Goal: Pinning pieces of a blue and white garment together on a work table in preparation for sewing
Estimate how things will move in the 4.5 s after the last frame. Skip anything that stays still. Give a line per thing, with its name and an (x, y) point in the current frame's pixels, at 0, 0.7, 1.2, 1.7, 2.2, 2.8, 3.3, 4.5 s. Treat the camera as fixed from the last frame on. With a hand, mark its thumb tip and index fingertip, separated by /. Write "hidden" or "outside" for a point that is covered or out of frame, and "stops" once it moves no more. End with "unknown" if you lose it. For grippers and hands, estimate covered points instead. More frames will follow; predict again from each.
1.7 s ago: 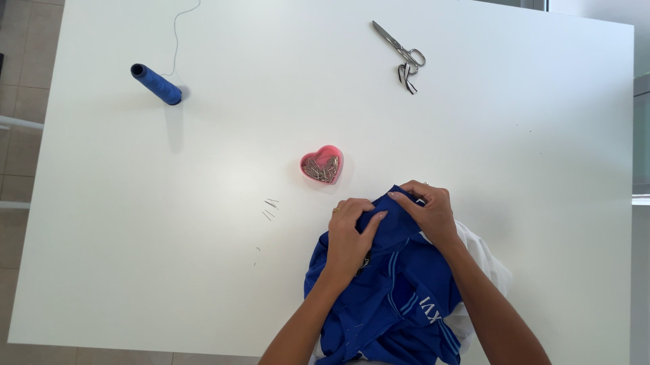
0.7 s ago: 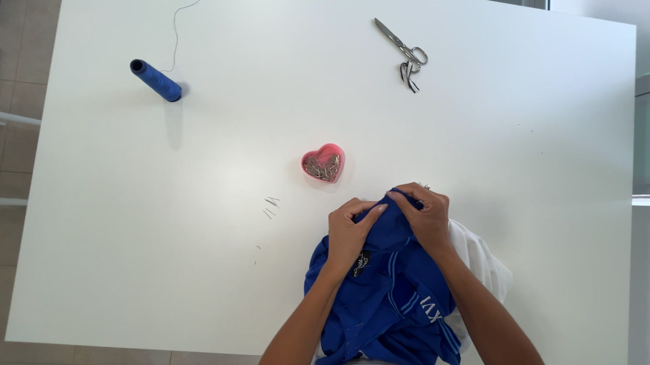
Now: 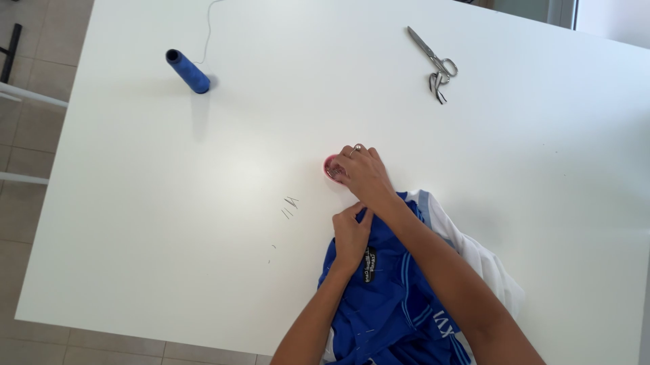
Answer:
metal sewing pin: hidden hidden (344, 167) (399, 175) (384, 194) (380, 188) (387, 176) (397, 171)
left hand: (372, 204)/(375, 200) (373, 203)/(375, 198) (373, 202)/(375, 202) (377, 201)/(378, 202) (376, 200)/(376, 200) (377, 206)/(377, 198) (384, 198)/(382, 189) (391, 200)/(376, 207)
right hand: (338, 177)/(337, 168) (343, 168)/(344, 163) (342, 169)/(341, 165) (402, 178)/(402, 175) (385, 196)/(385, 193) (382, 196)/(384, 194) (387, 177)/(393, 178) (396, 172)/(403, 175)

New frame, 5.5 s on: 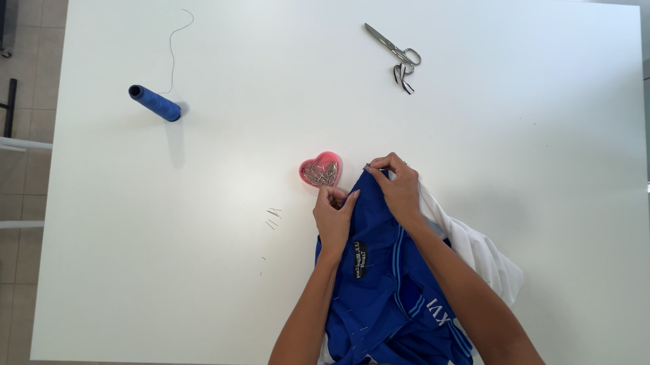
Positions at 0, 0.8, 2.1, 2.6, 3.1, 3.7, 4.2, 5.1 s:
blue and white garment: (401, 280) (405, 285) (406, 288) (409, 290) (409, 291) (400, 291) (393, 292) (393, 295)
metal sewing pin: (367, 165) (374, 175) (371, 197) (378, 202) hidden hidden hidden hidden
left hand: (356, 191)/(344, 198) (361, 199)/(366, 176) (376, 211)/(378, 181) (378, 210)/(377, 181) (380, 213)/(386, 184) (380, 225)/(371, 215) (385, 232)/(371, 230) (390, 238)/(381, 215)
right hand: (367, 165)/(374, 168) (377, 176)/(378, 174) (374, 197)/(371, 195) (381, 199)/(380, 197) (373, 196)/(377, 183) (401, 198)/(405, 192) (415, 209)/(420, 205) (419, 212)/(425, 209)

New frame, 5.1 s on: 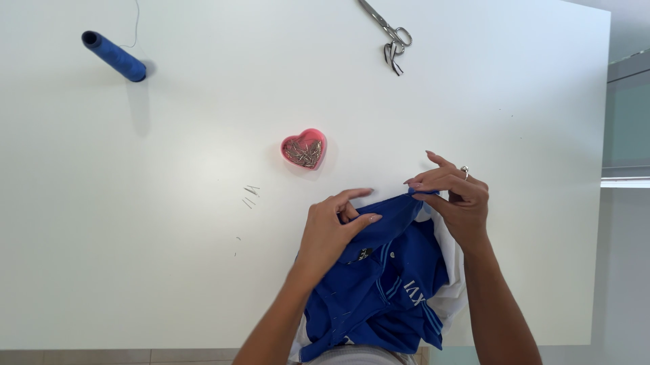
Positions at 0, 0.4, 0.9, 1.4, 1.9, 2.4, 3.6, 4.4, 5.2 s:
blue and white garment: (380, 276) (380, 275) (379, 277) (376, 271) (371, 260) (371, 259) (373, 260) (375, 261) (378, 263)
metal sewing pin: hidden hidden hidden hidden hidden hidden (307, 144) (333, 190) (337, 193)
left hand: (379, 219)/(369, 196) (375, 219)/(371, 210) (372, 220)/(368, 210) (352, 204)/(345, 200) (325, 193)/(325, 196) (324, 195)/(323, 197) (325, 195)/(325, 198) (326, 193)/(326, 195) (330, 194)/(330, 194)
right hand: (410, 194)/(416, 191) (409, 195)/(414, 190) (404, 192)/(409, 189) (372, 170)/(376, 167) (328, 161)/(331, 151) (298, 156)/(300, 153) (306, 145)/(303, 142) (341, 190)/(340, 190) (340, 196)/(341, 196)

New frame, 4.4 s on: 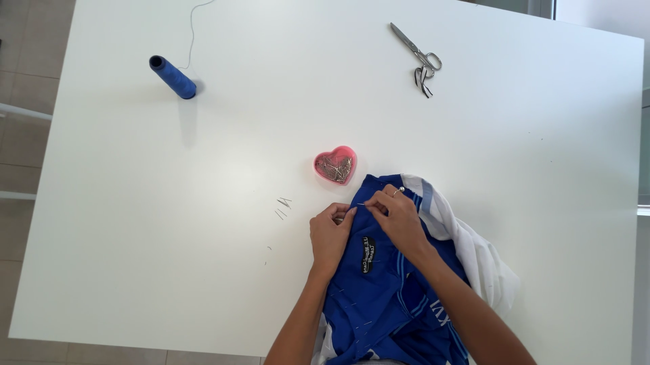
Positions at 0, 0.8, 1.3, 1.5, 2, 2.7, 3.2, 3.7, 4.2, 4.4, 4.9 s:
blue and white garment: (401, 278) (404, 279) (404, 278) (404, 278) (403, 289) (416, 304) (422, 315) outside (420, 317) (418, 316) (411, 323)
left hand: (354, 208)/(354, 210) (359, 209)/(358, 209) (357, 207)/(362, 207) (360, 205)/(364, 205) (378, 219)/(380, 205) (363, 282)/(359, 290) (392, 277)/(386, 272) (372, 354)/(367, 348) (366, 339)/(357, 333) (355, 338)/(355, 334) (324, 313)/(325, 311)
right hand: (369, 205)/(368, 206) (367, 212)/(368, 211) (374, 209)/(372, 206) (372, 214)/(378, 206) (378, 222)/(380, 204) (444, 244)/(445, 240) (461, 271)/(464, 264) (507, 364)/(523, 355) (436, 336)/(443, 330) (436, 338)/(439, 330) (432, 311)/(440, 311)

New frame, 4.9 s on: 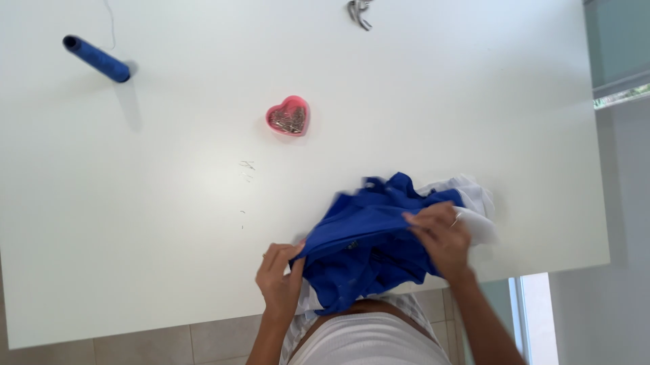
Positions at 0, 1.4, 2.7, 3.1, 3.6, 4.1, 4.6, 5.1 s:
blue and white garment: (386, 238) (396, 226) (387, 228) (369, 232) (368, 228) (369, 225) (381, 225) (377, 227)
left hand: (304, 249)/(303, 246) (364, 231)/(365, 223) (332, 215)/(333, 212) (330, 207)/(329, 203) (312, 232)/(302, 226) (310, 232)/(303, 234) (342, 222)/(346, 208) (328, 228)/(327, 215)
right hand: (405, 224)/(411, 221) (399, 203)/(399, 194) (372, 192)/(370, 188) (343, 208)/(334, 178) (345, 217)/(340, 210) (352, 215)/(347, 204) (354, 219)/(351, 209) (373, 196)/(366, 190)

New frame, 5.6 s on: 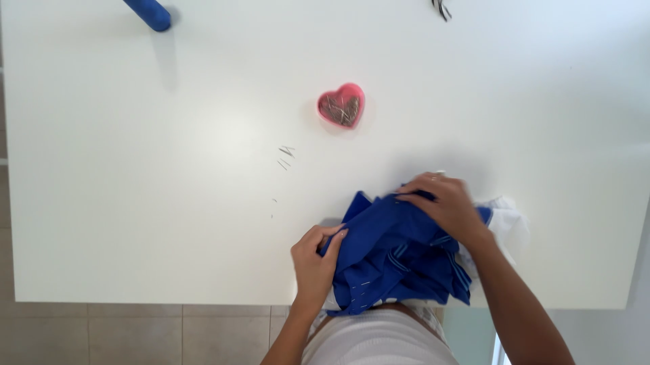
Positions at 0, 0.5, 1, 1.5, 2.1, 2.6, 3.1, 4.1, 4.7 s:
blue and white garment: (406, 250) (400, 245) (397, 243) (399, 244) (402, 241) (414, 239) (427, 236) (429, 239) (421, 243)
metal sewing pin: hidden hidden hidden (348, 104) (343, 221) (351, 235) (355, 238) (356, 238) hidden
right hand: (401, 196)/(396, 192) (351, 108)/(349, 102) (351, 109)/(351, 106) (356, 104)/(347, 100) (351, 225)/(353, 194) (354, 235)/(352, 234) (355, 240)/(355, 241) (358, 239)/(378, 240) (385, 212)/(387, 208)

